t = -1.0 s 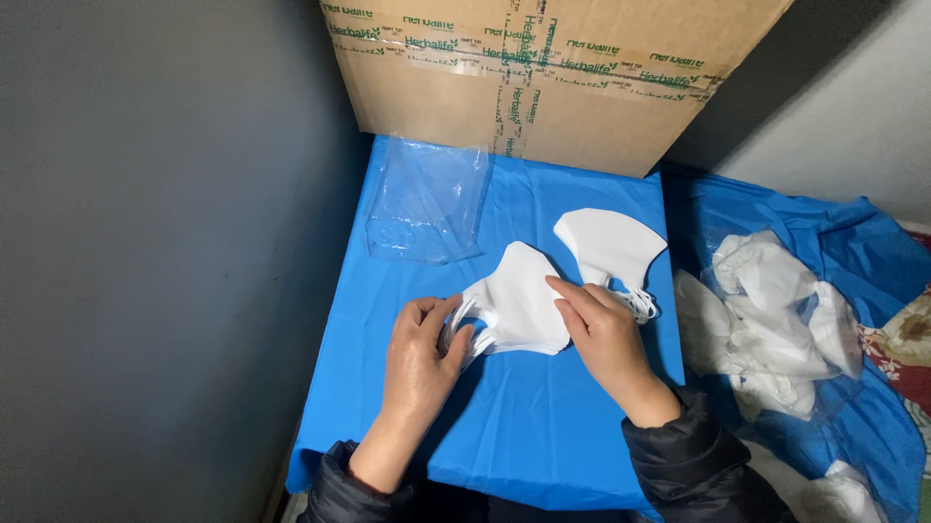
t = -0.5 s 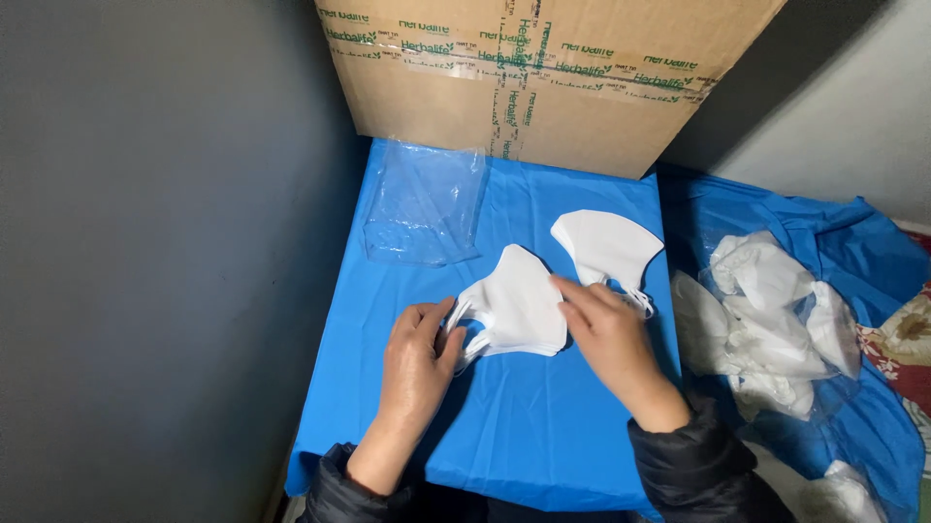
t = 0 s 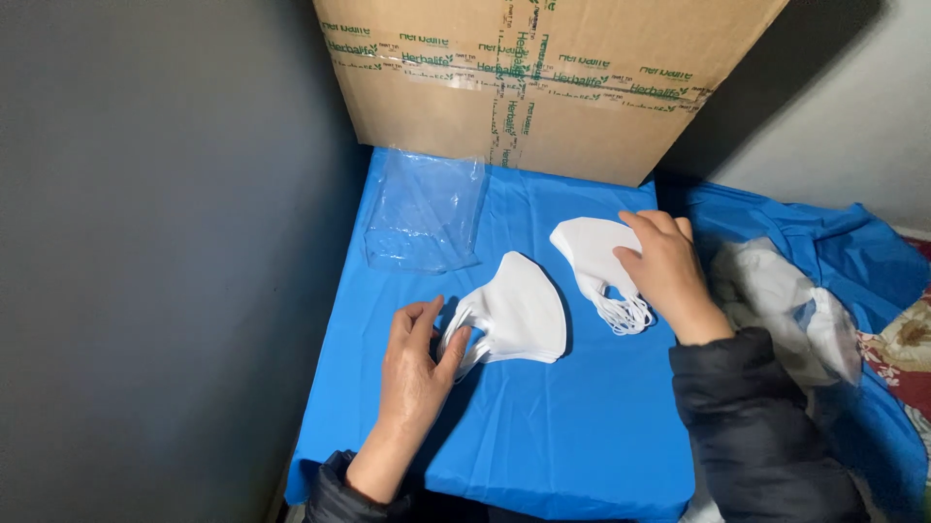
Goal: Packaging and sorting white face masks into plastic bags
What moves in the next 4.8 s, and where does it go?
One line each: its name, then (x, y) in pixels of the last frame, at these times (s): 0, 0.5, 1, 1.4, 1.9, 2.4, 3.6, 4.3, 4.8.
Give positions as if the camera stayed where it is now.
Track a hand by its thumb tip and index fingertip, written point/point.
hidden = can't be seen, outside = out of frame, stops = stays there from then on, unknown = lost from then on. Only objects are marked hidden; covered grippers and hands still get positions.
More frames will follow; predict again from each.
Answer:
white folded face mask: (599, 251) (598, 249) (614, 242) (572, 278) (520, 297) (514, 307) (517, 309) (517, 309) hidden
white folded face mask: hidden hidden hidden (608, 244) (608, 244) (608, 244) (608, 244) (605, 239) (523, 284)
left hand: (469, 330)/(440, 302) (466, 329)/(439, 300) (467, 330)/(443, 299) (484, 342)/(447, 266) (461, 315)/(459, 276) (457, 333)/(457, 299) (426, 278)/(440, 272) (457, 298)/(454, 276) (473, 322)/(463, 270)
right hand: (620, 252)/(625, 217) (616, 253)/(624, 217) (650, 235)/(648, 225) (605, 295)/(607, 262) (561, 301)/(562, 267) (551, 306)/(542, 281) (619, 262)/(633, 218) (645, 230)/(649, 229) (579, 293)/(579, 255)

